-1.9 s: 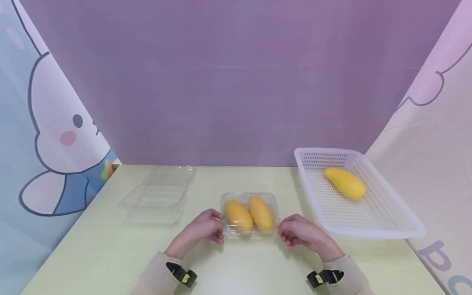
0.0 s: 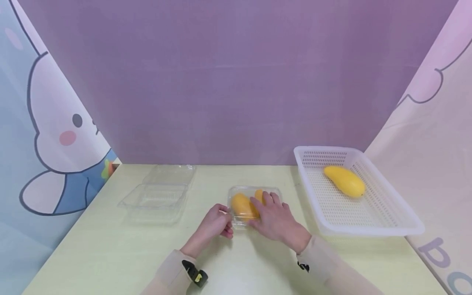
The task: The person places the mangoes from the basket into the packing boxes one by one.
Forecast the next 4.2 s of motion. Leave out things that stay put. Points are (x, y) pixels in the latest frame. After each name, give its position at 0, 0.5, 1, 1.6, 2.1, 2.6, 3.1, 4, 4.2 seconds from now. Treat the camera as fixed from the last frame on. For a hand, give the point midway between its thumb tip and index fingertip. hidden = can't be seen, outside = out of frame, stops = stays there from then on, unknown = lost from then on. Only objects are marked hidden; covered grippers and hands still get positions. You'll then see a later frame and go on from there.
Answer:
clear plastic box with two small mangoes: (254, 207) (256, 205) (257, 202) (258, 196) (259, 191) stops
left hand: (230, 216) (219, 209) (204, 196) (170, 186) (153, 178) (140, 179) (132, 183) (131, 193) (132, 194)
right hand: (247, 211) (249, 208) (250, 205) (252, 197) (253, 192) (254, 190) (254, 190) (268, 181) (275, 177)

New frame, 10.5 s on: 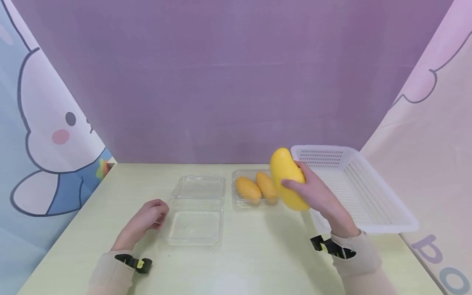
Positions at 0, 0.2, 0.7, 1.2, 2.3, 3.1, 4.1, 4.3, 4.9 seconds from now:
large yellow mango: (289, 179) (281, 181) (261, 186) (243, 188) (203, 195) (190, 209) (192, 218) (193, 218) (195, 220)
right hand: (284, 173) (279, 173) (260, 178) (243, 178) (203, 192) (186, 208) (185, 215) (186, 217) (204, 201)

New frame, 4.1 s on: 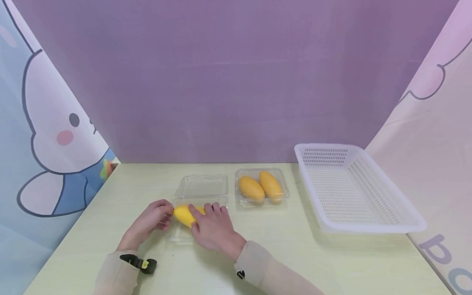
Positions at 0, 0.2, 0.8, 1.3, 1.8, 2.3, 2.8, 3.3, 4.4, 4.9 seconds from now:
right hand: (189, 215) (189, 217) (208, 201) (214, 189) (215, 193) (214, 190) (215, 186) (220, 180) (223, 176) (223, 174)

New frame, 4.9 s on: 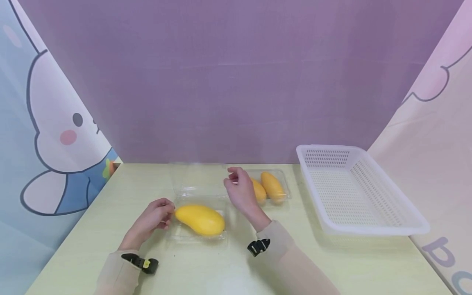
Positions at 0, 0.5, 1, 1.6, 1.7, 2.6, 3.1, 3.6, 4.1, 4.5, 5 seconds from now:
right hand: (225, 175) (226, 178) (227, 187) (228, 199) (228, 201) (226, 213) (226, 215) (227, 224) (226, 235) stops

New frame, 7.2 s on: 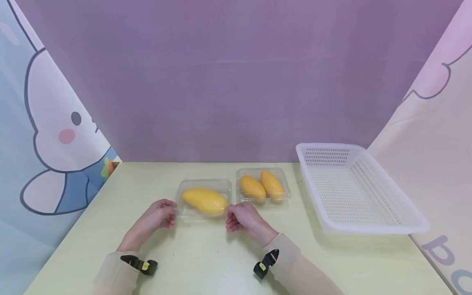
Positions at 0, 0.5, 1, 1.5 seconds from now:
clear plastic clamshell box: (204, 200) (205, 198) (204, 194) (204, 190)
large yellow mango: (206, 201) (207, 199) (206, 195) (205, 191)
right hand: (225, 216) (225, 212) (225, 209) (222, 205)

